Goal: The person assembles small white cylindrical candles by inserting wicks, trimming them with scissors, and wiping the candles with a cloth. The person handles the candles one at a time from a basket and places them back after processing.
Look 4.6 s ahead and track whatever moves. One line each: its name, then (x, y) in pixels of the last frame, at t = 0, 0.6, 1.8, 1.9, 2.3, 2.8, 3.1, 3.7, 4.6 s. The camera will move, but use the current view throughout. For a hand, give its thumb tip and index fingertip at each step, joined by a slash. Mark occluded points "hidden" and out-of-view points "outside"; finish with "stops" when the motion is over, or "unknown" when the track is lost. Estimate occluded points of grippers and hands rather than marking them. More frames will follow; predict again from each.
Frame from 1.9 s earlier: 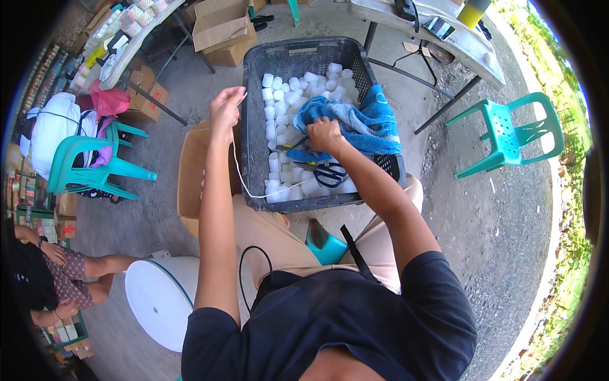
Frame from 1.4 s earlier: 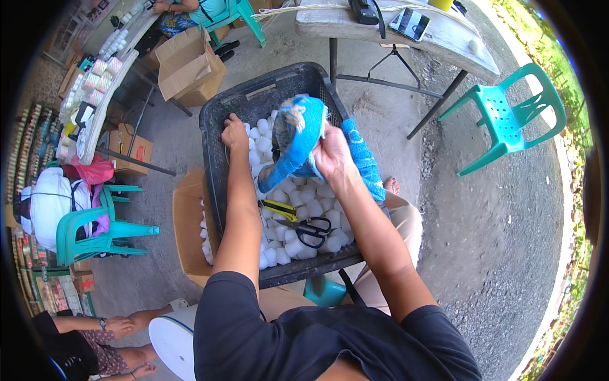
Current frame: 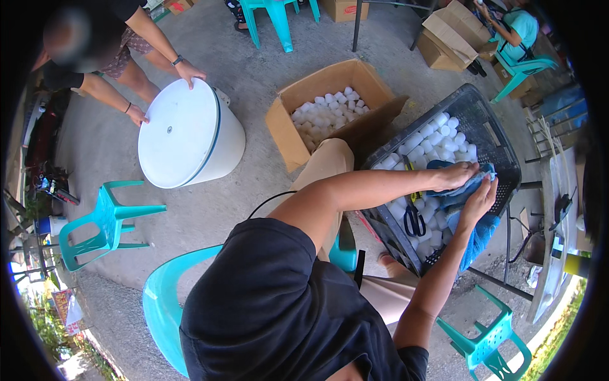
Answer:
blue towel: (471, 195) (478, 191) (470, 218) (469, 218) (478, 233) stops
small white candle: hidden (479, 172) (473, 155) (473, 155) (464, 136) (459, 183) (450, 190) (443, 190) (424, 168)
white wick string: hidden hidden (450, 168) (450, 171) (450, 173) (463, 220) (467, 225) (467, 228) (462, 236)
left hand: (476, 165)/(474, 182) (480, 173)/(473, 174) (469, 144)/(476, 156) (469, 142)/(477, 154) (462, 125)/(474, 139) (452, 189)/(471, 172) (440, 198)/(463, 188) (433, 198)/(454, 189) (426, 143)/(437, 162)
right hand: (488, 177)/(486, 175) (487, 179)/(493, 170) (471, 192)/(483, 188) (470, 194)/(482, 187) (453, 187)/(455, 183) (473, 236)/(471, 229) (471, 239)/(475, 239) (462, 238)/(468, 238) (454, 231)/(459, 231)

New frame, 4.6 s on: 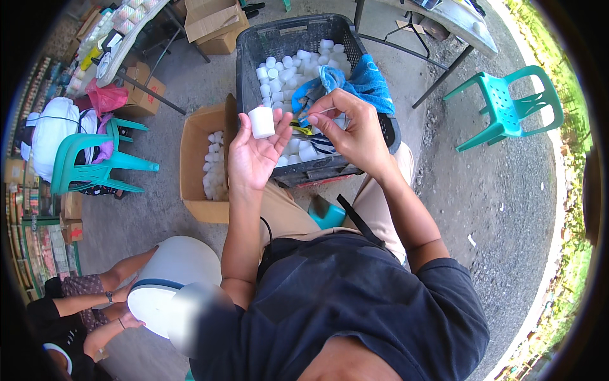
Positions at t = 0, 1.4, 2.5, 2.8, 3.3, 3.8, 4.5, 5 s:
small white candle: (262, 122) (216, 141) (216, 98) (259, 108) (220, 105) (256, 139) (266, 149) (265, 146)
white wick string: (322, 111) hidden hidden hidden hidden (276, 132) (282, 140) (289, 134)
thin metal rod: hidden hidden (259, 116) (285, 124) (280, 97) hidden hidden hidden
left hand: (239, 114)/(264, 106) (201, 141)/(214, 132) (200, 100)/(212, 91) (241, 107)/(253, 90) (202, 106)/(213, 92) (278, 145)/(252, 110) (291, 155)/(268, 116) (290, 158)/(263, 131)
right hand: (313, 119)/(315, 113) (275, 137)/(280, 129) (309, 143)/(311, 140) (307, 141)/(310, 139) (311, 121)/(314, 120) (286, 131)/(283, 128) (290, 140)/(289, 134) (295, 137)/(280, 127)

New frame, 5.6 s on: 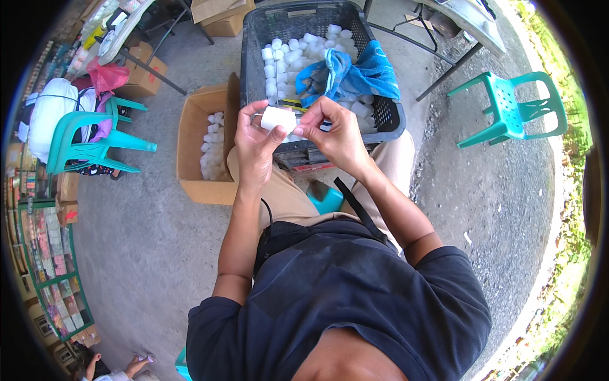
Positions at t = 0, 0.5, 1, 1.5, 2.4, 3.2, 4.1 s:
small white candle: (279, 121) (291, 136) (298, 141) (300, 135) (301, 133) (303, 142) (286, 125)
white wick string: (297, 129) (311, 152) (299, 111) (300, 111) (300, 115) (303, 120) (303, 115)
left hand: (286, 126)/(270, 101) (296, 139)/(297, 118) (291, 114)/(299, 112) (295, 113)/(295, 113) (299, 114)/(295, 115) (300, 117)/(298, 115) (258, 102)/(273, 94)
right hand: (297, 131)/(306, 122) (305, 115)/(297, 113) (311, 125)/(310, 121) (310, 112)/(312, 107) (305, 119)/(306, 121) (311, 127)/(311, 127) (311, 127)/(311, 119)

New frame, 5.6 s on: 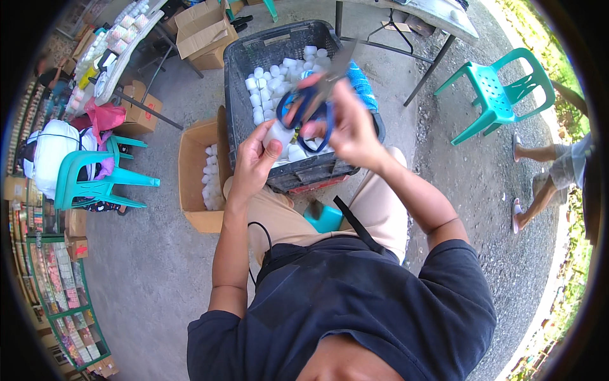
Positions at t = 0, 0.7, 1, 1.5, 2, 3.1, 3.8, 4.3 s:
blue towel: (357, 88) (357, 88) (357, 88) (357, 88) (357, 88) (341, 41) (335, 45) (322, 56)
small white candle: (278, 138) (276, 139) (221, 119) (222, 128) (196, 176) hidden hidden hidden
small white candle: hidden hidden hidden hidden hidden hidden (280, 102) (283, 67)
white wick string: hidden hidden (254, 126) (248, 136) (224, 159) (281, 160) (276, 145) (294, 113)
blue-handled scissors: (315, 103) (320, 98) (303, 141) (270, 162) (317, 143) (321, 135) stops
left hand: (278, 140)/(282, 126) (276, 141)/(279, 125) (211, 124)/(230, 103) (208, 136)/(226, 124) (184, 180)/(196, 174) (286, 108)/(282, 99) (284, 108)/(281, 102) (286, 65)/(287, 62)
right hand: (297, 132)/(304, 80) (301, 128)/(304, 79) (298, 157)/(288, 140) (264, 154)/(264, 164) (321, 146)/(314, 137) (378, 39)/(359, 30) (336, 47)/(322, 49) (292, 68)/(291, 55)

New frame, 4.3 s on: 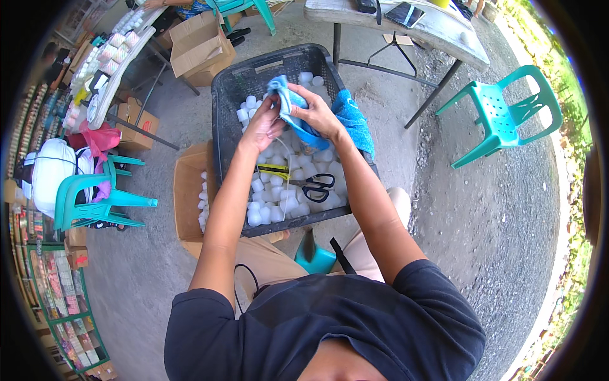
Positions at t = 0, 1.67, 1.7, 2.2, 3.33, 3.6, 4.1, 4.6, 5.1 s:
blue towel: (314, 119) (326, 131) (326, 130) (309, 118) (311, 126) (314, 124) (335, 135) stops
small white candle: (277, 105) hidden hidden (286, 96) (283, 121) (275, 115) (259, 103) (224, 116) (262, 110)
white wick string: (288, 157) hidden hidden hidden hidden hidden (286, 159) (281, 123) (296, 125)
left hand: (280, 103)/(282, 98) (271, 110)/(275, 109) (271, 111)/(276, 110) (282, 106)/(278, 101) (293, 123)/(284, 111) (291, 117)/(279, 104) (245, 105)/(259, 90) (210, 116)/(230, 106) (246, 103)/(272, 104)
right hand: (286, 108)/(287, 89) (285, 105)/(281, 110) (285, 106)/(282, 111) (302, 99)/(297, 85) (298, 96)/(299, 95) (287, 101)/(289, 96) (289, 110)/(291, 96) (285, 121)/(282, 120) (279, 116)/(280, 110)

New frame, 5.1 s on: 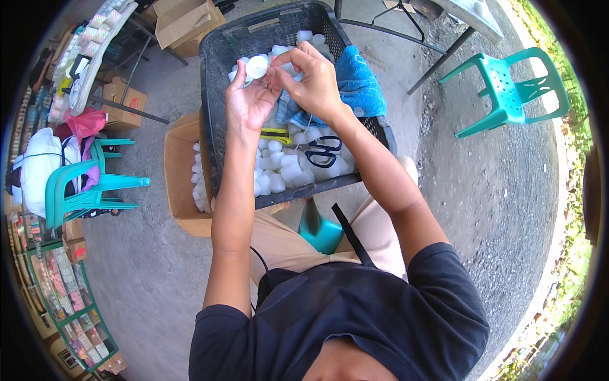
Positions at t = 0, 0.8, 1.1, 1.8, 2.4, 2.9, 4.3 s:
small white candle: (255, 68) (260, 71) (259, 72) (251, 65) (253, 63) (271, 62) (287, 86)
white wick string: (297, 81) (296, 66) (295, 67) (289, 64) (279, 68) (304, 94) (292, 72)
left hand: (237, 61)/(266, 61) (245, 68)/(256, 55) (250, 67)/(258, 54) (249, 64)/(243, 52) (250, 62)/(245, 48) (269, 64)/(263, 51) (292, 70)/(290, 70)
right hand: (277, 71)/(278, 65) (280, 72)/(283, 65) (282, 74)/(285, 68) (283, 69)/(286, 61) (283, 69)/(285, 64) (284, 70)/(285, 60) (298, 67)/(298, 65)

